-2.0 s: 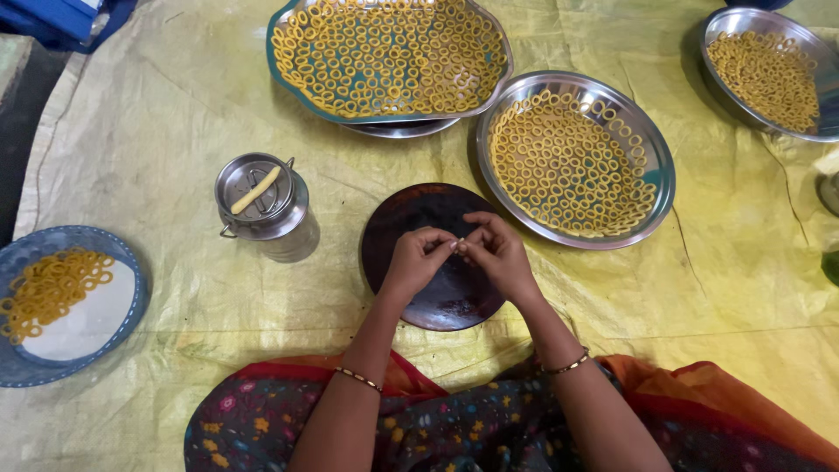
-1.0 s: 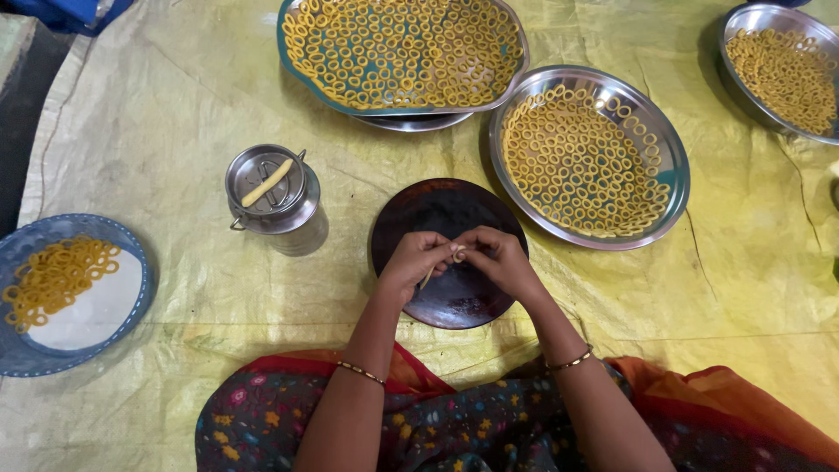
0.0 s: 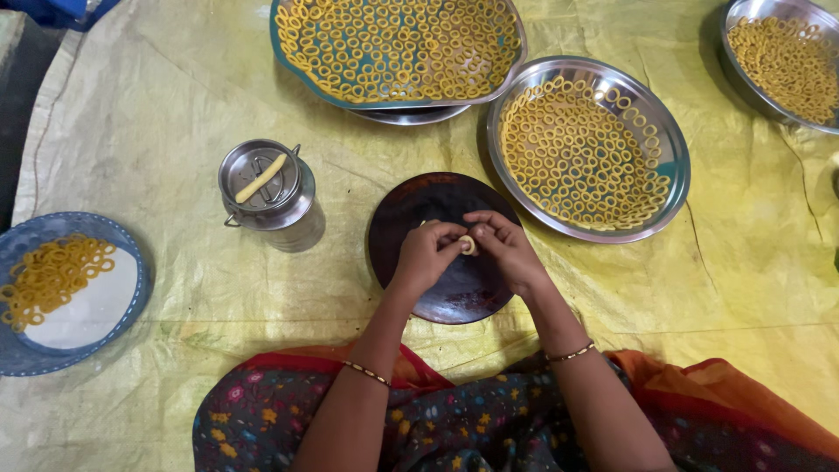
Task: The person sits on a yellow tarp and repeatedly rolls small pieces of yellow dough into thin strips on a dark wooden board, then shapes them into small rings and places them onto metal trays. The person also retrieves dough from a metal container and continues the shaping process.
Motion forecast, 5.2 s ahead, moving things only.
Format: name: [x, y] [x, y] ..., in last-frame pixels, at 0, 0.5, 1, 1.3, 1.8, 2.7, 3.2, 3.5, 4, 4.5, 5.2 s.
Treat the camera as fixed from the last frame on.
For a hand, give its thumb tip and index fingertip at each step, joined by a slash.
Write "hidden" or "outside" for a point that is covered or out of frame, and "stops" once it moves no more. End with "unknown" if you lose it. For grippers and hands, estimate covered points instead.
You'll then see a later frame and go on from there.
thin yellow dough strip: [423, 224] [423, 224] [422, 224] hidden hidden [418, 282] [418, 283] [417, 283] [417, 283] [419, 279] [421, 276]
small yellow dough ring: [467, 244] [466, 239] [452, 238] [447, 228] [444, 224] [445, 223] [447, 221] [445, 230] [441, 230] [435, 233] [434, 239]
left hand: [468, 243]/[462, 233] [466, 246]/[464, 244] [449, 234]/[454, 239] [440, 222]/[447, 227] [445, 229]/[446, 223] [445, 232]/[450, 220] [445, 228]/[452, 220] [436, 220]/[446, 233] [433, 214]/[444, 231] [430, 214]/[441, 227] [428, 225]/[437, 240]
right hand: [476, 230]/[467, 220] [473, 240]/[468, 218] [475, 233]/[471, 219] [475, 244]/[472, 233] [469, 250]/[467, 240] [460, 261]/[456, 251] [459, 263]/[456, 252] [460, 264]/[457, 254] [460, 265]/[457, 255] [460, 264]/[457, 254] [527, 213]/[515, 195]

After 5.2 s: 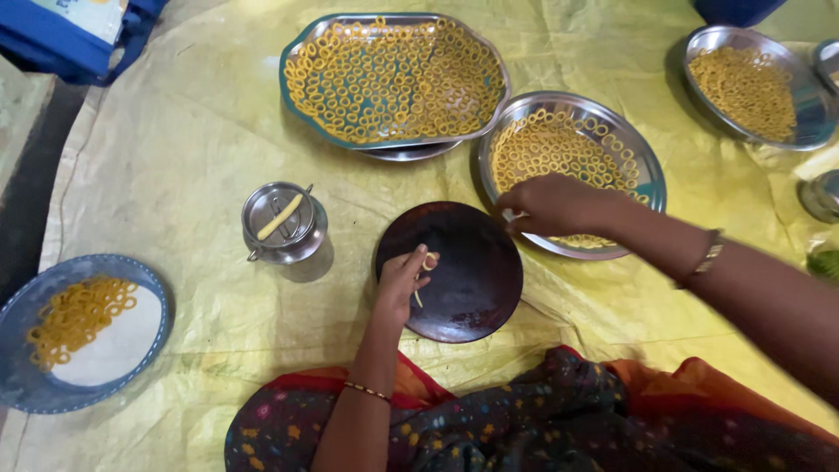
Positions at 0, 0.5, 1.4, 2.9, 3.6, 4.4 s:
thin yellow dough strip: [418, 296] [422, 271] [402, 273] stops
small yellow dough ring: [429, 261] [433, 262] [557, 228] [555, 234] hidden hidden
left hand: [423, 248]/[432, 261] [430, 262]/[437, 264] [557, 241]/[556, 236] [552, 244]/[550, 246] [484, 233]/[481, 218] [378, 266]/[372, 257]
right hand: [513, 233]/[501, 217] [617, 298]/[594, 270] [612, 357]/[593, 331] [604, 333]/[594, 320] [580, 300]/[563, 284] [422, 159]/[421, 151]

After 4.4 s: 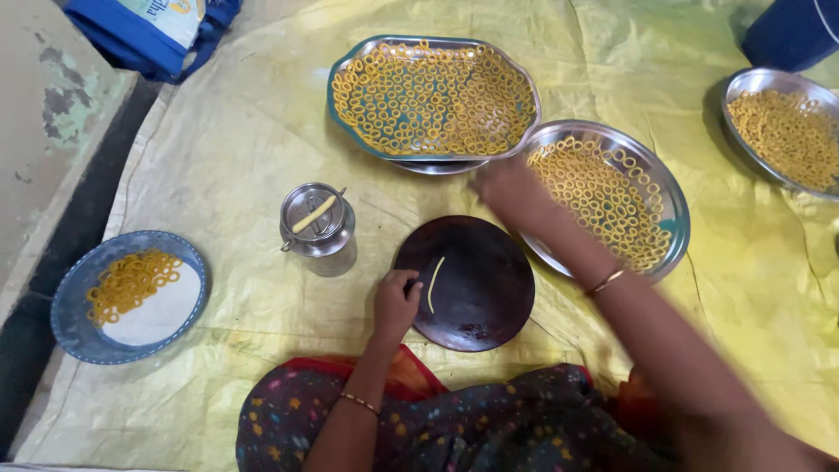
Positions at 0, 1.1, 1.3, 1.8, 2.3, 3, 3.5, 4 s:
thin yellow dough strip: [431, 285] [431, 287] [430, 290] [441, 269] [450, 257] [445, 265] [450, 263] [444, 269]
left hand: [418, 282]/[413, 273] [423, 267]/[421, 260] [421, 262]/[422, 256] [430, 252]/[446, 268] [439, 269]/[442, 265] [440, 263]/[444, 261] [440, 264]/[444, 259] [435, 265]/[438, 267]
right hand: [474, 192]/[473, 184] [444, 260]/[445, 256] [447, 263]/[443, 260] [453, 246]/[448, 238] [467, 249]/[463, 236] [445, 259]/[444, 244] [446, 260]/[450, 240] [444, 266]/[438, 252]

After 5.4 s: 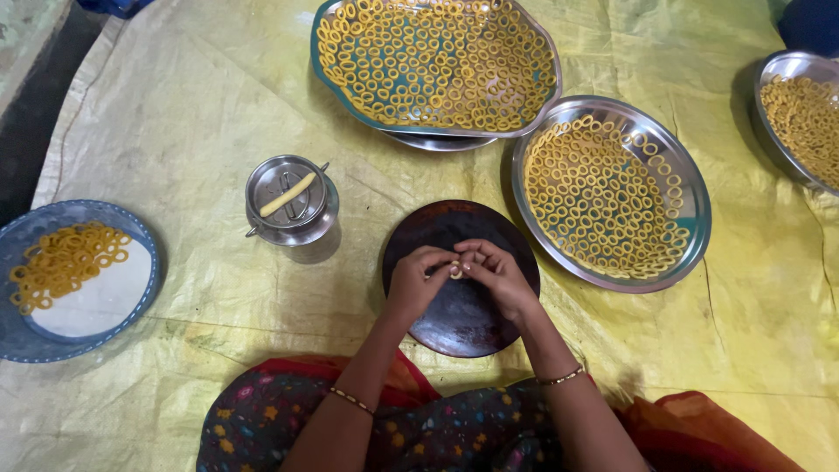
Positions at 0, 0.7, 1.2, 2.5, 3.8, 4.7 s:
small yellow dough ring: [455, 270] [460, 269] [458, 270] [445, 255] [445, 254] [442, 247]
left hand: [454, 268]/[454, 257] [450, 269]/[454, 270] [453, 267]/[458, 271] [442, 260]/[443, 255] stops
right hand: [463, 267]/[457, 249] [462, 265]/[460, 246] [461, 263]/[458, 245] [457, 280]/[456, 270] stops

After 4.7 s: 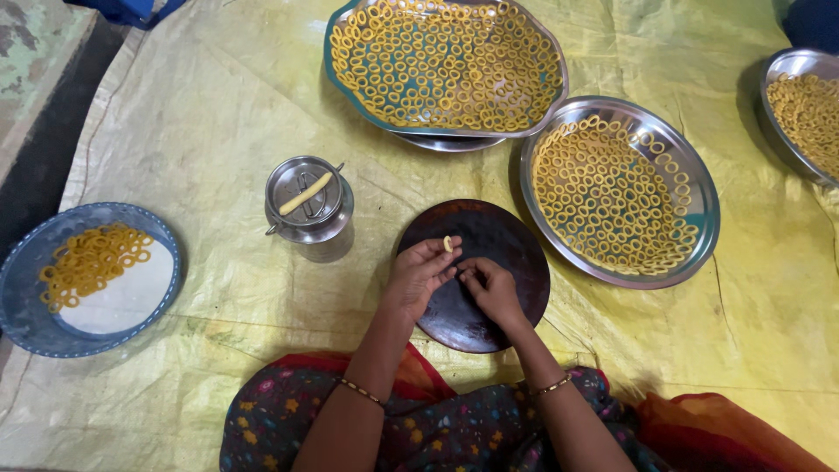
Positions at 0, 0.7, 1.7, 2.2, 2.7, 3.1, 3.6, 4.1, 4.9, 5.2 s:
small yellow dough ring: [448, 244] [466, 251] [464, 253] [467, 251] [471, 252] [491, 252] [629, 270] [612, 268] hidden hidden
left hand: [449, 255]/[451, 244] [451, 249]/[467, 254] [452, 250]/[468, 255] [448, 248]/[467, 251] [456, 253]/[470, 254] [455, 259]/[466, 261] [456, 261]/[460, 261] [458, 261]/[461, 263] [418, 244]/[426, 244] [421, 245]/[427, 244]
right hand: [464, 278]/[463, 268] [468, 264]/[476, 243] [470, 265]/[473, 251] [472, 263]/[483, 242] [477, 259]/[483, 243] [499, 254]/[505, 242] [612, 257]/[619, 248] [594, 261]/[598, 249] [509, 257]/[509, 248] [457, 238]/[454, 228]

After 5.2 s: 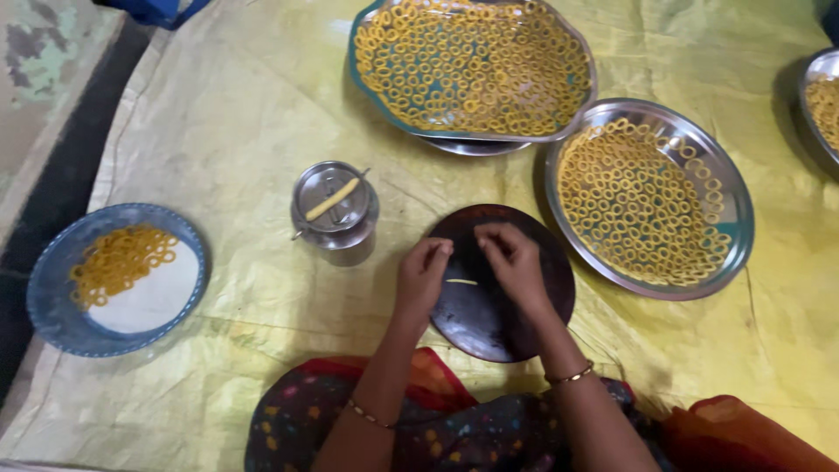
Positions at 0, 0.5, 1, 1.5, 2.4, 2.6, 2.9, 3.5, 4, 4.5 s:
thick yellow dough roll: [333, 199] [326, 194] [360, 180] [484, 252] [472, 286] [471, 287] [473, 279] [476, 263] [482, 254] [479, 249]
thin yellow dough strip: [461, 281] [461, 281] [461, 281] [461, 281] [461, 281] [461, 281] [449, 284] [457, 270] [460, 261] [465, 259]
left hand: [445, 249]/[450, 247] [449, 245]/[453, 238] [445, 239]/[448, 239] [400, 234]/[406, 231] [423, 236]/[432, 234] [426, 235]/[434, 234] [427, 233]/[435, 233] [425, 231]/[433, 231] [437, 234]/[440, 234] [436, 231]/[439, 231]
right hand: [482, 242]/[479, 231] [339, 183]/[328, 163] [363, 173]/[363, 160] [492, 250]/[492, 241] [476, 290]/[476, 282] [474, 290]/[474, 282] [458, 286]/[466, 251] [469, 219]/[489, 185] [485, 257]/[488, 247] [480, 252]/[485, 244]

